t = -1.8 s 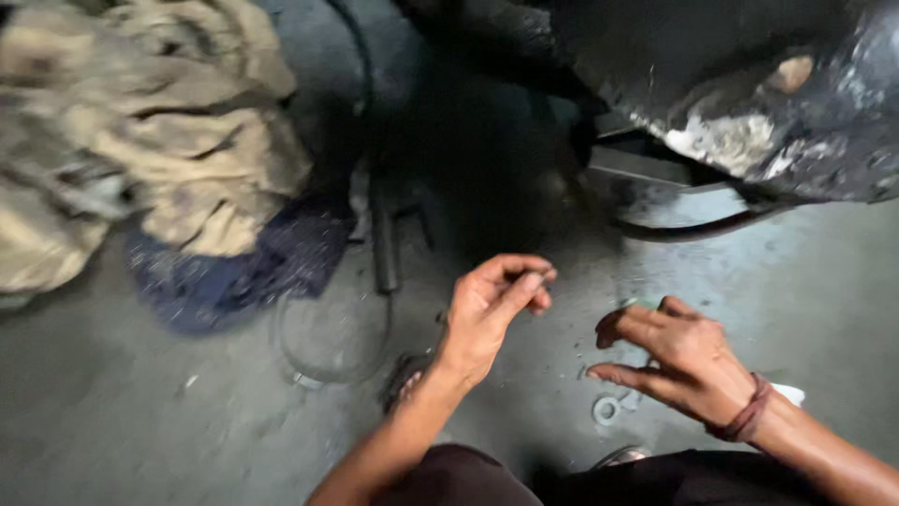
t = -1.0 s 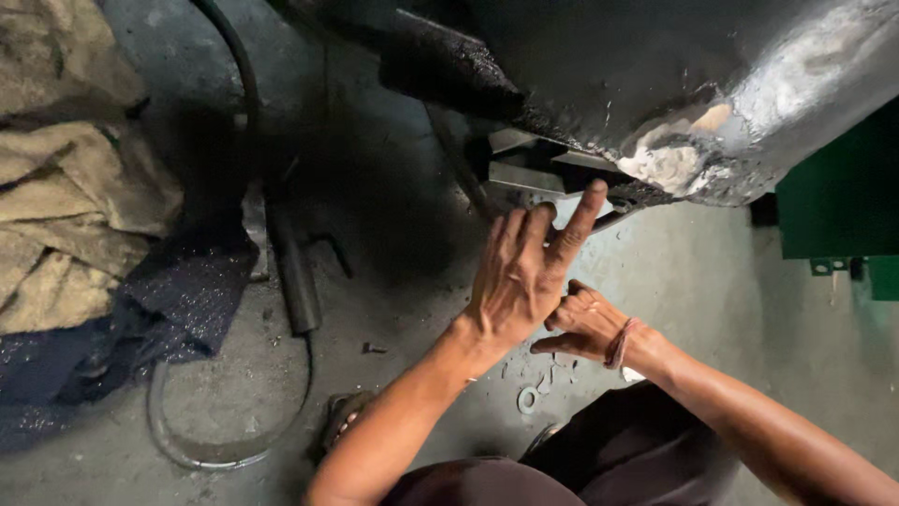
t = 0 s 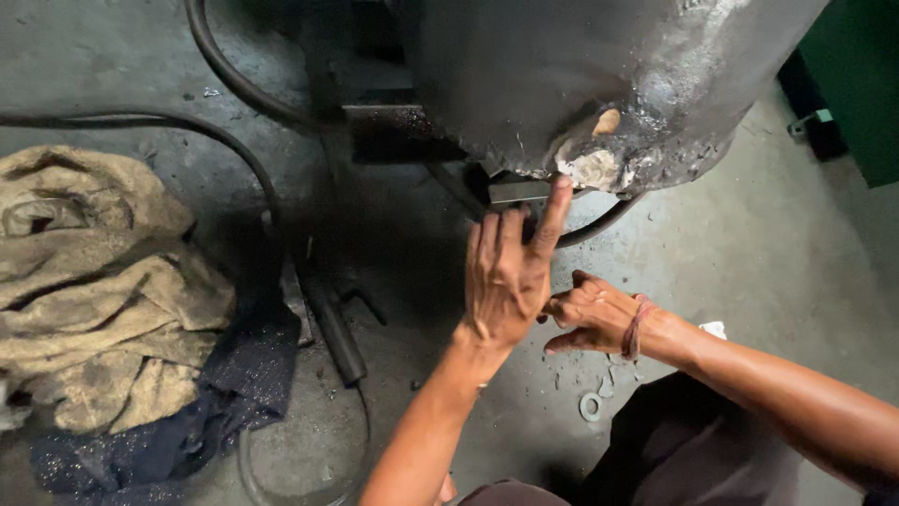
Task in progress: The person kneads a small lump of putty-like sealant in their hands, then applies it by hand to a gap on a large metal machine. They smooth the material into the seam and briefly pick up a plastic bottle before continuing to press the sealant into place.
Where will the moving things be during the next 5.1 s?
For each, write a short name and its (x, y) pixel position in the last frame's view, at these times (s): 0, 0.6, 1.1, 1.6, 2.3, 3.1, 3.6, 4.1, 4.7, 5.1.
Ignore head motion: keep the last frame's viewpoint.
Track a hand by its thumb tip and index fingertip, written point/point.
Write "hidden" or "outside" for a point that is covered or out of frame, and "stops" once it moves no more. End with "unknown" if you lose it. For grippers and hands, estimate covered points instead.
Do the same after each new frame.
small lump of grey putty sealant: hidden (440, 267) (482, 316) (499, 315) (498, 316) (488, 313) (489, 301) (477, 290) (475, 294) (469, 285)
left hand: (541, 228)/(559, 186) (433, 278)/(428, 251) (483, 331)/(455, 289) (490, 315)/(491, 311) (518, 339)/(466, 279) (484, 320)/(463, 309) (489, 281)/(474, 274) (486, 295)/(483, 304) (465, 296)/(464, 307) (482, 290)/(474, 280)
right hand: (542, 356)/(546, 311) (511, 157)/(438, 191) (593, 259)/(502, 228) (614, 307)/(513, 234) (595, 275)/(512, 222) (589, 312)/(486, 237) (592, 267)/(486, 217) (582, 271)/(480, 215) (570, 273)/(456, 219) (565, 253)/(463, 216)

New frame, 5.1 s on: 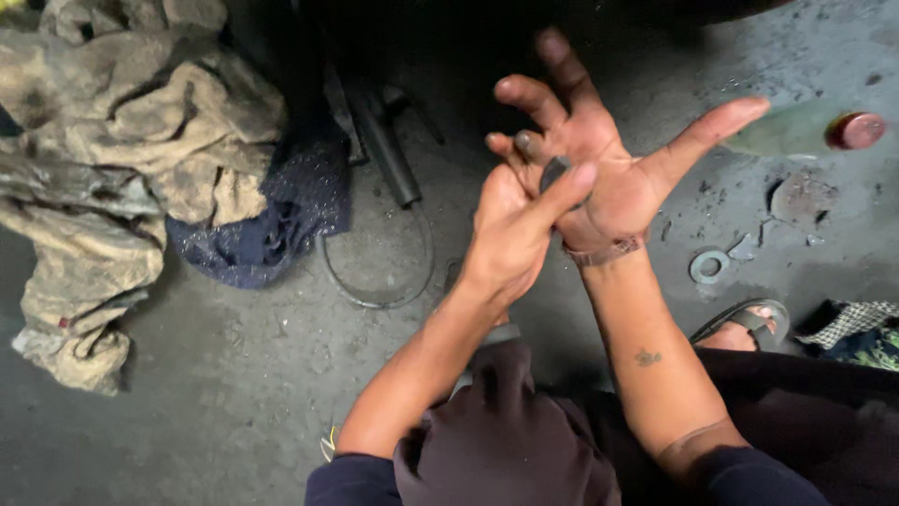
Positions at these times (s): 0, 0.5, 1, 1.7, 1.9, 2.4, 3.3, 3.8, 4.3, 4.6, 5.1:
small lump of grey putty sealant: (559, 179) (553, 190) (583, 191) (560, 201) (583, 189) (574, 211) (578, 203) (541, 202) (552, 188) (560, 195) (534, 210)
left hand: (577, 187)/(572, 166) (556, 191)/(561, 169) (582, 219)/(570, 188) (586, 197)/(570, 172) (595, 210)/(592, 172) (578, 167)/(583, 171) (555, 223)/(570, 192) (579, 223)/(538, 158) (562, 212)/(537, 169) (556, 213)/(569, 199) (531, 169)/(543, 168)
right hand: (759, 122)/(558, 62) (752, 148)/(547, 58) (770, 114)/(561, 51) (750, 151)/(540, 92) (797, 106)/(570, 43) (768, 130)/(549, 69) (747, 99)/(538, 57) (720, 146)/(499, 75) (737, 151)/(535, 71) (747, 125)/(517, 54) (707, 152)/(485, 89)

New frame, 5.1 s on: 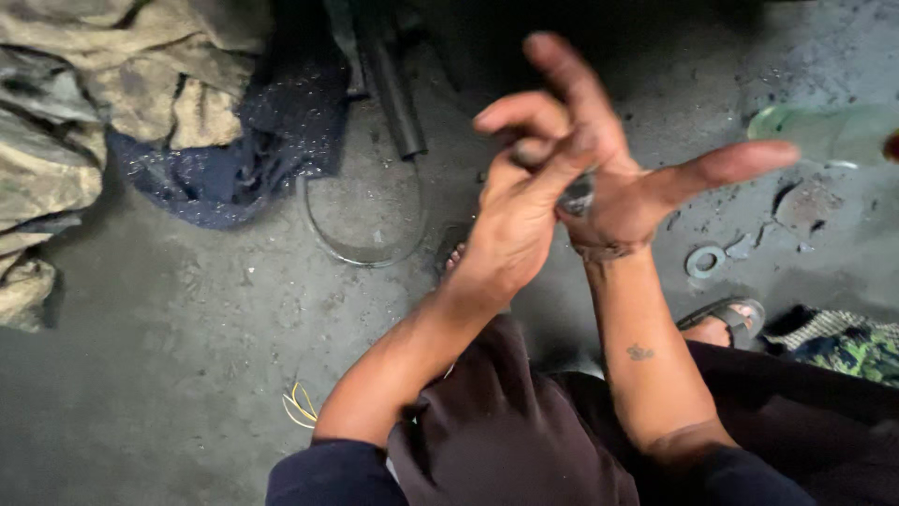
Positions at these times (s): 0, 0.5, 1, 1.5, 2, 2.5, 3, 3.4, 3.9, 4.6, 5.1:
small lump of grey putty sealant: (576, 194) (580, 167) (584, 173) (581, 172) (582, 179) (567, 171) (573, 159) (588, 177) (564, 166) (591, 134) (595, 141)
left hand: (577, 148)/(585, 148) (592, 172)/(579, 140) (576, 177)/(583, 172) (583, 187)/(570, 164) (544, 178)/(565, 172) (580, 170)/(575, 121) (576, 164)/(562, 153) (579, 166)/(579, 141) (591, 177)/(561, 120) (623, 129)/(620, 79) (606, 184)/(578, 77)
right hand: (786, 165)/(553, 52) (785, 169)/(589, 42) (754, 187)/(564, 41) (800, 114)/(575, 10) (796, 116)/(549, 7) (732, 159)/(533, 47) (764, 165)/(583, 10) (810, 125)/outside (781, 123)/(559, 17) outside outside

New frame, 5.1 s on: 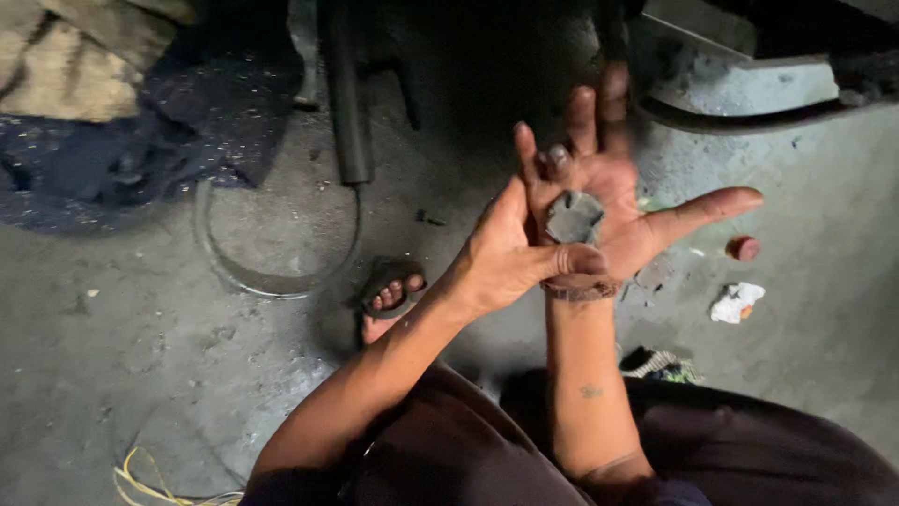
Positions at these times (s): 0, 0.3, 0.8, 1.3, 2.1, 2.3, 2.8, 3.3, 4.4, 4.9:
small lump of grey putty sealant: (573, 218) (577, 214) (576, 212) (591, 225) (522, 196) (508, 161) (471, 70) outside (522, 62) (454, 50)
left hand: (587, 253)/(560, 166) (582, 216)/(566, 173) (590, 230)/(578, 190) (565, 238)/(581, 212) (516, 200)/(506, 187) (495, 162)/(508, 152) (453, 86)/(411, 5) outside (500, 101)/(491, 33) (484, 88)/(442, 17)
right hand: (758, 197)/(615, 74) (624, 217)/(637, 80) (771, 217)/(626, 82) (755, 197)/(608, 85) (653, 160)/(497, 86) (628, 144)/(487, 65) (582, 35)/outside outside (762, 27)/outside outside

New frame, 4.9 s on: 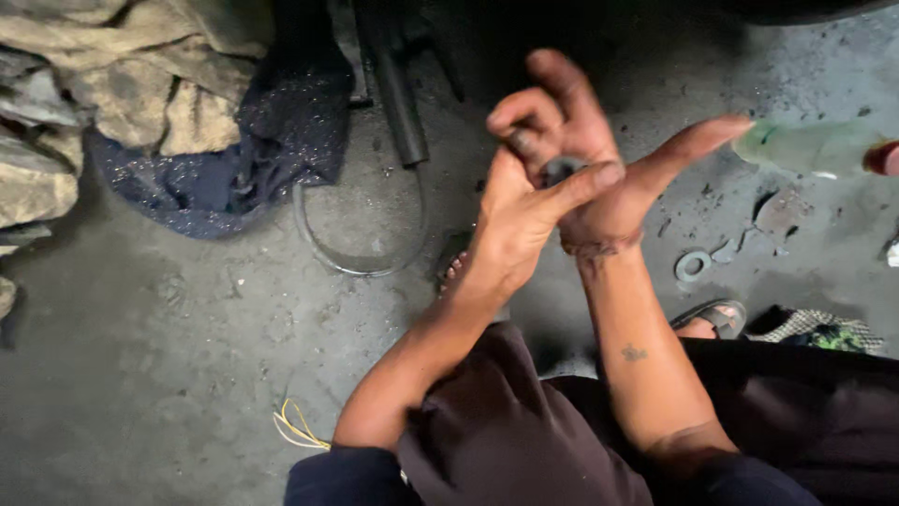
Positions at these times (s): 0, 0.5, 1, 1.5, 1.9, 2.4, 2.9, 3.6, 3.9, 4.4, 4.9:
small lump of grey putty sealant: (562, 173) (592, 180) (598, 165) (585, 172) (595, 175) (583, 160) (594, 173) (589, 174) (578, 164) (598, 172) (592, 179)
left hand: (587, 185)/(549, 132) (592, 199)/(564, 145) (601, 153)/(573, 135) (582, 187)/(573, 163) (607, 182)/(587, 115) (586, 172)/(577, 137) (593, 185)/(587, 142) (583, 193)/(579, 148) (573, 171)/(576, 134) (584, 188)/(592, 156) (582, 195)/(585, 145)
right hand: (758, 139)/(542, 75) (760, 161)/(575, 57) (765, 152)/(588, 46) (745, 191)/(558, 82) (808, 160)/(618, 21) (787, 157)/(609, 45) (751, 180)/(606, 75) (777, 185)/(600, 80) (786, 157)/(609, 75) (761, 170)/(614, 74) (745, 170)/(585, 90)

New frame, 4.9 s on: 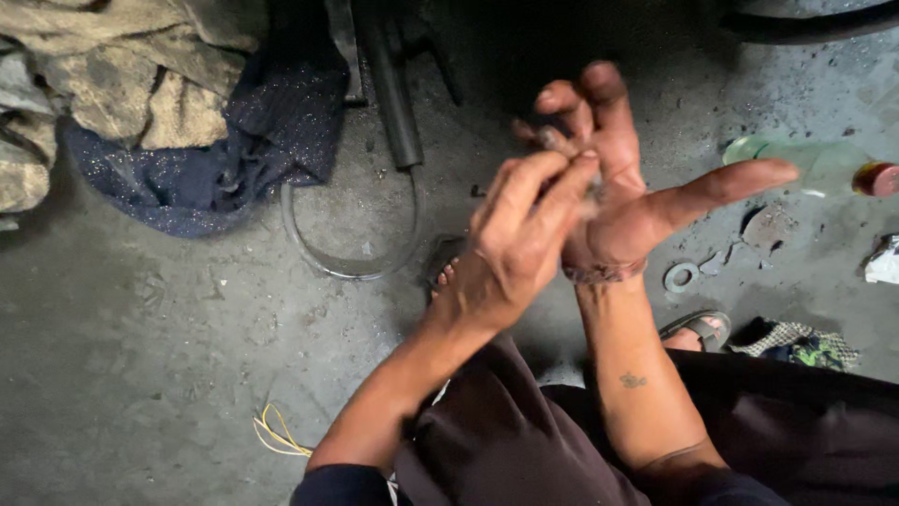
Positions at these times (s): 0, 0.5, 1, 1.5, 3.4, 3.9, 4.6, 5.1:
small lump of grey putty sealant: (596, 190) (589, 165) (590, 174) (582, 200) hidden hidden (561, 158) (549, 165)
left hand: (585, 205)/(591, 156) (567, 181)/(568, 148) (562, 196)/(575, 171) (580, 222)/(589, 181) unknown
right hand: (747, 187)/(591, 100) (776, 166)/(608, 94) (756, 167)/(609, 95) (771, 177)/(604, 89) unknown

